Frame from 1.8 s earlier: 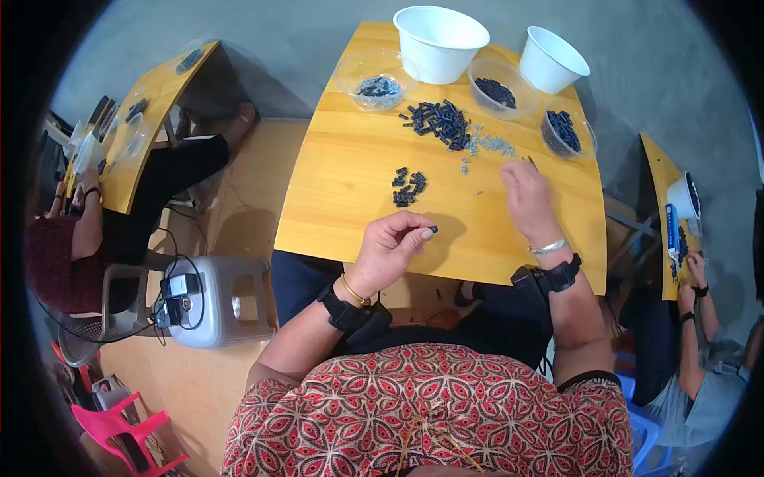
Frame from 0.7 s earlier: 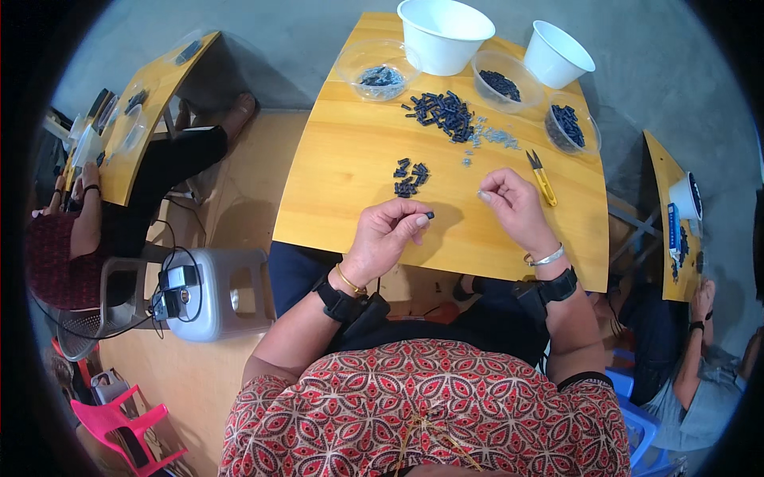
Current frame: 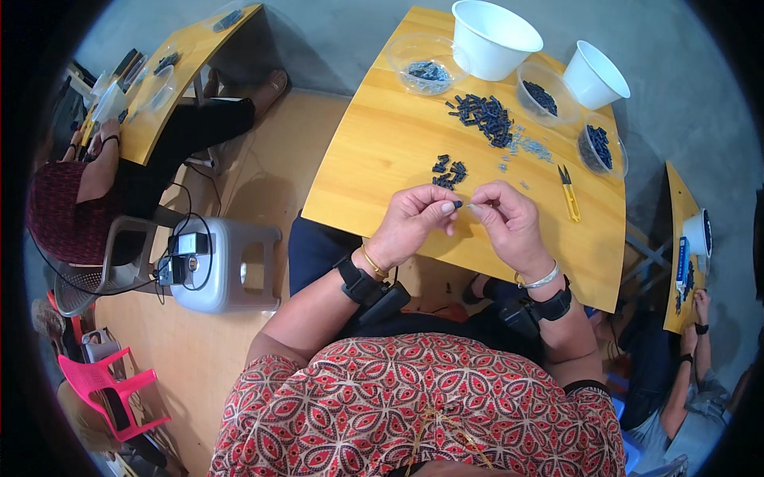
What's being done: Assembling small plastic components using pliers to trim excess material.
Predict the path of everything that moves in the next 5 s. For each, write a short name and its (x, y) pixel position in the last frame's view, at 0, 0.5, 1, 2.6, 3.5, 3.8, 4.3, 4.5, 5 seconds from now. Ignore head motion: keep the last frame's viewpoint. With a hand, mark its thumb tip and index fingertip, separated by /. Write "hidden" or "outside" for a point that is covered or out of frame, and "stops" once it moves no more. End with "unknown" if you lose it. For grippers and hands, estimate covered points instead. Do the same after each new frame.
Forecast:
black plastic sleeve: (457, 204) (461, 207) (458, 208) (461, 216) (465, 223) (465, 228) (466, 225) (464, 218) (459, 205)
black plastic insert: hidden hidden hidden hidden hidden hidden hidden (496, 138) (487, 187)
left hand: (448, 206)/(456, 205) (454, 213)/(460, 208) (457, 215)/(462, 205) (460, 224)/(463, 219) (460, 230)/(464, 224) (462, 237)/(466, 231) (462, 233)/(466, 228) (460, 227)/(464, 222) (453, 212)/(463, 205)
right hand: (473, 209)/(476, 204) (476, 208)/(475, 205) (470, 212)/(471, 208) (476, 225)/(472, 217) (514, 160)/(515, 159) (498, 138)/(498, 135) (487, 148)/(492, 147) (501, 144)/(503, 145) (486, 195)/(489, 191)

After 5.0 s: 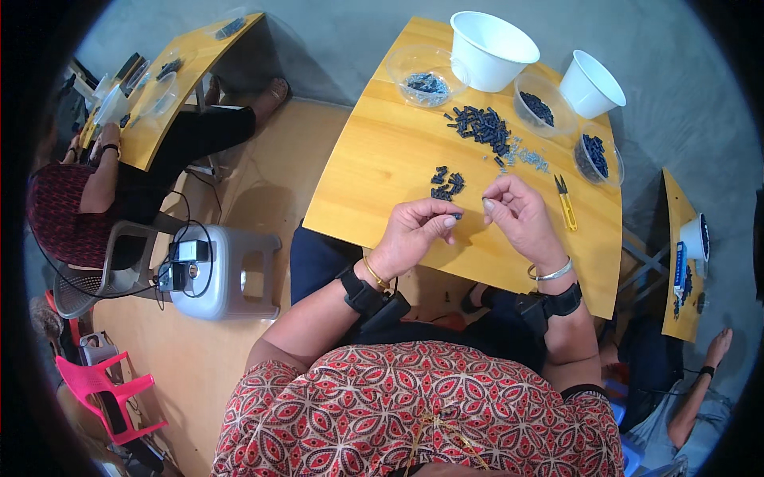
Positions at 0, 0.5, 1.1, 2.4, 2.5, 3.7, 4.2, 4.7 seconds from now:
black plastic insert: (485, 198) (466, 217) hidden (464, 223) (469, 227) hidden hidden hidden
left hand: (451, 223)/(460, 216) (449, 222)/(458, 214) (451, 234)/(458, 237) (454, 227)/(462, 219) (461, 231)/(468, 224) (467, 243)/(467, 244) (463, 246)/(464, 250) (461, 242)/(461, 247)
right hand: (484, 206)/(486, 202) (471, 213)/(471, 216) (470, 248)/(466, 247) (467, 230)/(470, 228) (472, 235)/(475, 232) (485, 216)/(480, 206) (477, 222)/(475, 225) (473, 220)/(475, 225)

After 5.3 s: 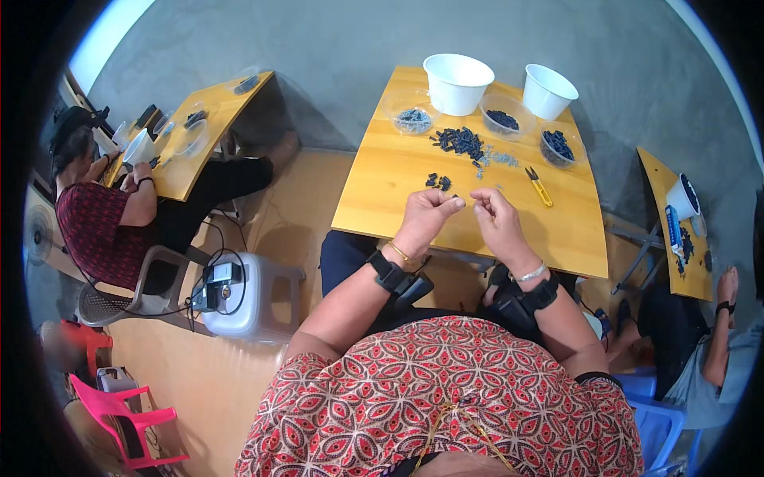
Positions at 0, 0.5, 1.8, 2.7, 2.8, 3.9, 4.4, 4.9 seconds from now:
black plastic sleeve: (456, 198) (478, 219) (477, 215) hidden hidden (471, 196) (483, 208) (476, 202)
black plastic insert: hidden (486, 218) hidden hidden hidden hidden (488, 205) (481, 198)
left hand: (459, 204)/(456, 209) (468, 220)/(471, 225) (474, 222)/(476, 218) (476, 241)/(478, 239) (476, 241)/(478, 240) (475, 205)/(473, 213) (476, 212)/(480, 213) (467, 206)/(476, 209)
right hand: (478, 210)/(475, 202) (492, 222)/(492, 218) (484, 225)/(484, 222) (488, 209)/(484, 206) (487, 209)/(482, 207) (489, 209)/(489, 201) (496, 206)/(495, 203) (539, 201)/(546, 195)

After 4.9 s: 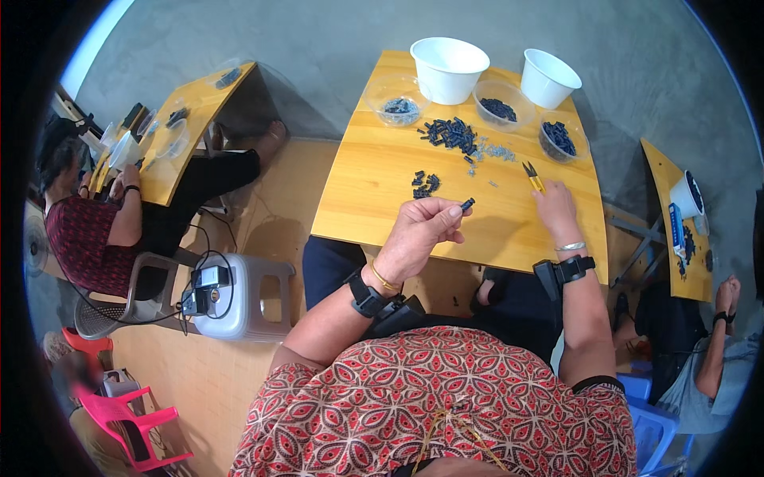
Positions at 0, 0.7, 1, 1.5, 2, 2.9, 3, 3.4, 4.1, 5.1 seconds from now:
yellow-handled snips: (535, 180) (543, 202) (518, 245) (507, 239) (508, 243) (495, 260) (495, 261) (496, 261) (491, 262) (480, 252)
black plastic sleeve: (464, 206) (452, 222) (457, 226) (475, 247) (469, 238) (459, 244) (459, 244) (459, 242) (460, 246) (459, 226)
black plastic insert: (470, 202) (458, 213) (464, 217) (480, 239) (473, 232) (464, 234) (464, 234) (463, 233) (465, 237) hidden
left hand: (454, 211)/(465, 214) (435, 223)/(452, 234) (436, 224)/(458, 242) (457, 241)/(475, 260) (455, 241)/(473, 246) (446, 239)/(469, 252) (446, 238)/(469, 253) (448, 238)/(468, 253) (446, 240)/(468, 258) (454, 238)/(457, 238)
right hand: (536, 196)/(543, 189) (537, 222)/(532, 205) (511, 261)/(504, 237) (488, 246)/(487, 236) (494, 252)/(488, 233) (493, 266)/(477, 240) (493, 267)/(477, 240) (495, 266)/(477, 240) (497, 270)/(477, 242) (495, 265)/(470, 225)

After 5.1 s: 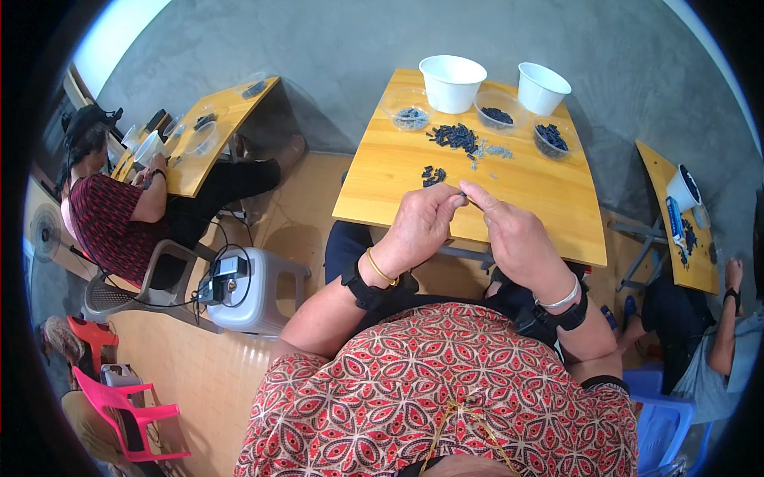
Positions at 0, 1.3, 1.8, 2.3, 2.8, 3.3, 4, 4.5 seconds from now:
yellow-handled snips: (476, 204) (477, 232) (470, 211) (523, 184) (527, 189) stops
black plastic sleeve: (461, 194) hidden (448, 200) (446, 202) (456, 210) (470, 209) (475, 199) (480, 190)
black plastic insert: hidden hidden (454, 199) (452, 199) hidden hidden hidden (483, 190)
left hand: (457, 203)/(459, 206) (444, 220)/(446, 217) (443, 206)/(444, 200) (436, 205)/(444, 211) (451, 217)/(453, 216) (464, 215)/(463, 211) (471, 219)/(471, 216) (471, 189)/(475, 201)
right hand: (492, 225)/(467, 186) (465, 228)/(459, 217) (470, 229)/(456, 205) (525, 195)/(525, 178) (464, 211)/(461, 205) (477, 213)/(474, 207) (481, 215)/(484, 217) (487, 193)/(487, 186)

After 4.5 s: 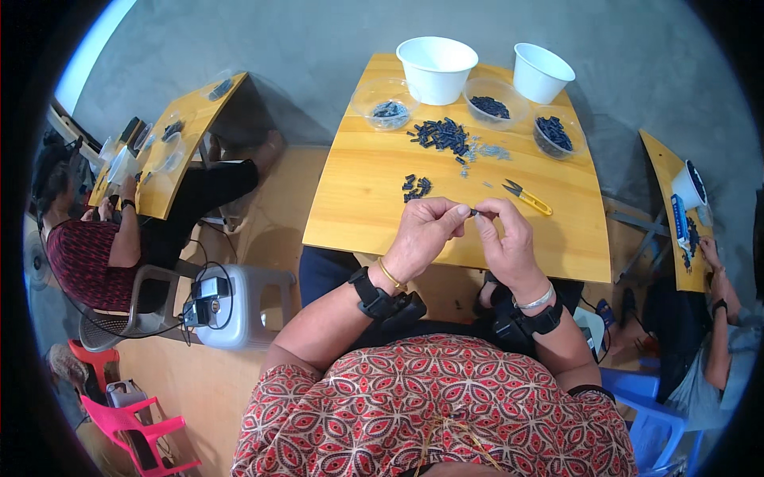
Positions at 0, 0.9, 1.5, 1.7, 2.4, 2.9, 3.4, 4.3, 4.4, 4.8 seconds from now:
black plastic sleeve: (472, 212) (470, 200) (468, 195) hidden hidden hidden hidden hidden hidden hidden
black plastic insert: (476, 212) (477, 198) (473, 193) hidden hidden hidden hidden hidden hidden hidden
black plastic sleeve: (461, 161) (461, 161) (461, 161) (461, 161) (456, 161) (456, 184) (454, 214) (445, 207) (444, 206) (439, 203)
left hand: (462, 210)/(467, 223) (457, 196)/(466, 200) (442, 198)/(452, 202) (436, 209)/(446, 212) (455, 229)/(460, 233) (449, 210)/(458, 216) (451, 217)/(459, 218) (443, 214)/(451, 215) (443, 215)/(451, 216) (437, 208)/(446, 205)
right hand: (481, 217)/(481, 209) (483, 207)/(480, 198) (471, 201)/(471, 194) (561, 140)/(562, 135) (467, 165)/(470, 165) (461, 213)/(462, 208) (501, 187)/(500, 181) (451, 154)/(451, 152) stops

